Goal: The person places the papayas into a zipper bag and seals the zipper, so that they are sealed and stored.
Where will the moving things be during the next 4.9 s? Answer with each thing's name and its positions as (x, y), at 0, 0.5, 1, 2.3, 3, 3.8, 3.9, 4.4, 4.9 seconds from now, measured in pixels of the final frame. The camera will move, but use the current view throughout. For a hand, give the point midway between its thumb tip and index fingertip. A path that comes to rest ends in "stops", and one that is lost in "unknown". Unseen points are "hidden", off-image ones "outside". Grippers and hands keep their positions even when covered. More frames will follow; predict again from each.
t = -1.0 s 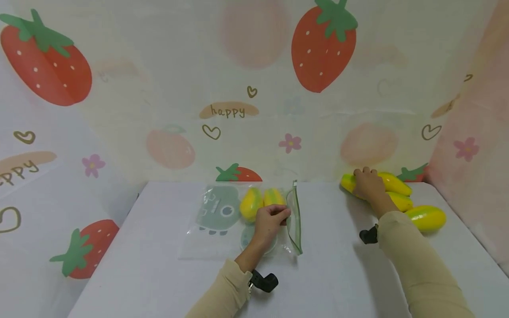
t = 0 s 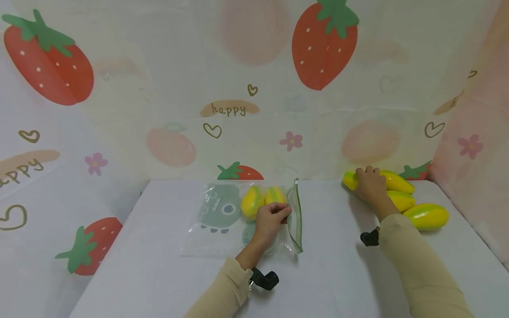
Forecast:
yellow-green papaya: (354, 183) (354, 183) (354, 183) (344, 184) (333, 193) (315, 203) (313, 206) (302, 212) (299, 212)
right hand: (346, 179) (346, 178) (346, 178) (336, 183) (325, 186) (307, 196) (304, 198) (295, 202) (291, 201)

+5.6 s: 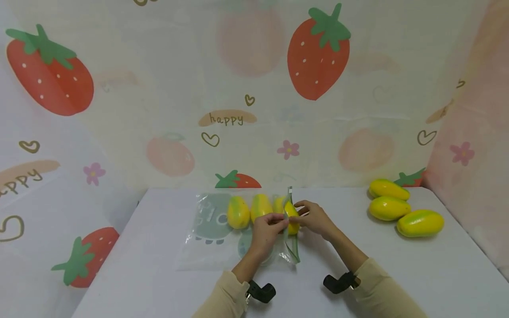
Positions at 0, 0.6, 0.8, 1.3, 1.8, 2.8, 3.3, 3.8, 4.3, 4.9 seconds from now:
yellow-green papaya: (239, 213) (234, 213) (229, 213) stops
yellow-green papaya: (262, 208) (256, 209) (252, 209) stops
yellow-green papaya: (287, 215) (279, 208) (274, 207) stops
right hand: (286, 209) (286, 208) (284, 209) (288, 209) (308, 201) (345, 201) (362, 202) (376, 205) (390, 209) (405, 217)

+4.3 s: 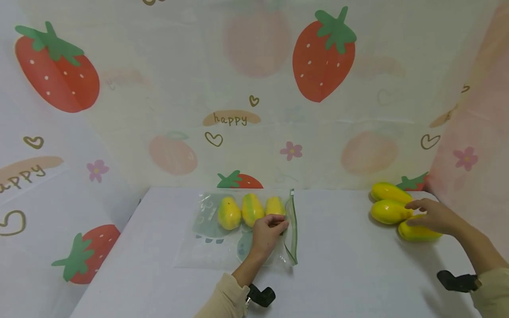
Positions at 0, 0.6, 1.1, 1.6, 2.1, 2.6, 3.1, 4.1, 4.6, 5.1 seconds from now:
yellow-green papaya: (420, 230) (420, 227) (418, 227) (416, 228) (408, 232) (395, 226) (379, 221) (341, 216) (328, 216) (315, 217)
right hand: (392, 213) (407, 221) (403, 222) (403, 225) (396, 227) (383, 220) (370, 214) (334, 208) (321, 207) (308, 208)

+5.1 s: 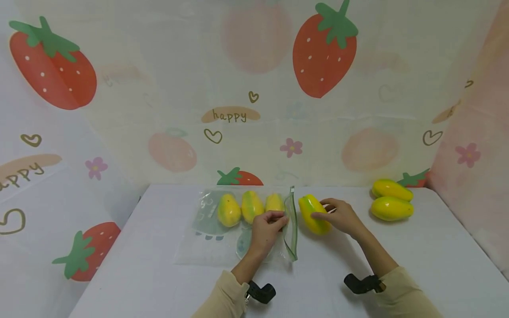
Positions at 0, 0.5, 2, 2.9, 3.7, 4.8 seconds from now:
yellow-green papaya: (229, 210) (229, 210) (211, 214) (207, 215) stops
yellow-green papaya: (252, 207) (252, 207) (236, 204) (229, 203) stops
yellow-green papaya: (275, 205) (275, 205) (258, 208) (251, 208) stops
yellow-green papaya: (315, 215) (305, 216) (284, 205) (274, 204) stops
right hand: (308, 205) (299, 206) (285, 205) (281, 206) (297, 201) (344, 191)

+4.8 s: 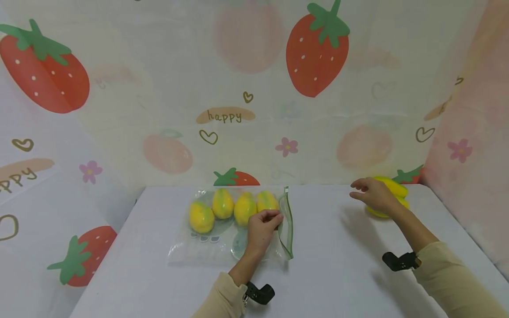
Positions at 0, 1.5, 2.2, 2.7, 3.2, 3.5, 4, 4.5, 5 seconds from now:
yellow-green papaya: (385, 209) (385, 209) (383, 206) (383, 206) (382, 209) (380, 209) (375, 211) (367, 212) (353, 211)
right hand: (340, 189) (374, 198) (375, 202) (375, 203) (373, 204) (371, 205) (366, 206) (358, 207) (345, 206)

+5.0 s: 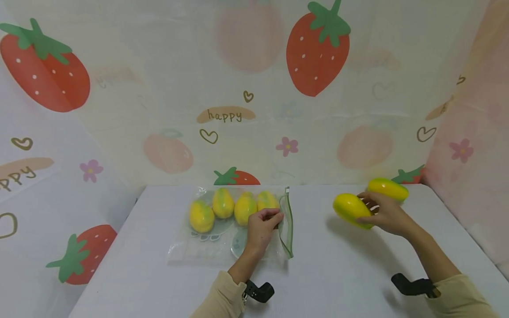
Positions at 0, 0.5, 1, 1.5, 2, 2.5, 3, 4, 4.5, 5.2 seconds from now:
yellow-green papaya: (353, 211) (335, 215) (317, 220) (302, 229) (293, 236) (287, 238) (282, 238) (270, 240) stops
right hand: (346, 206) (329, 208) (312, 213) (297, 221) (285, 227) (287, 228) (289, 229) (298, 219) (316, 204) (337, 185)

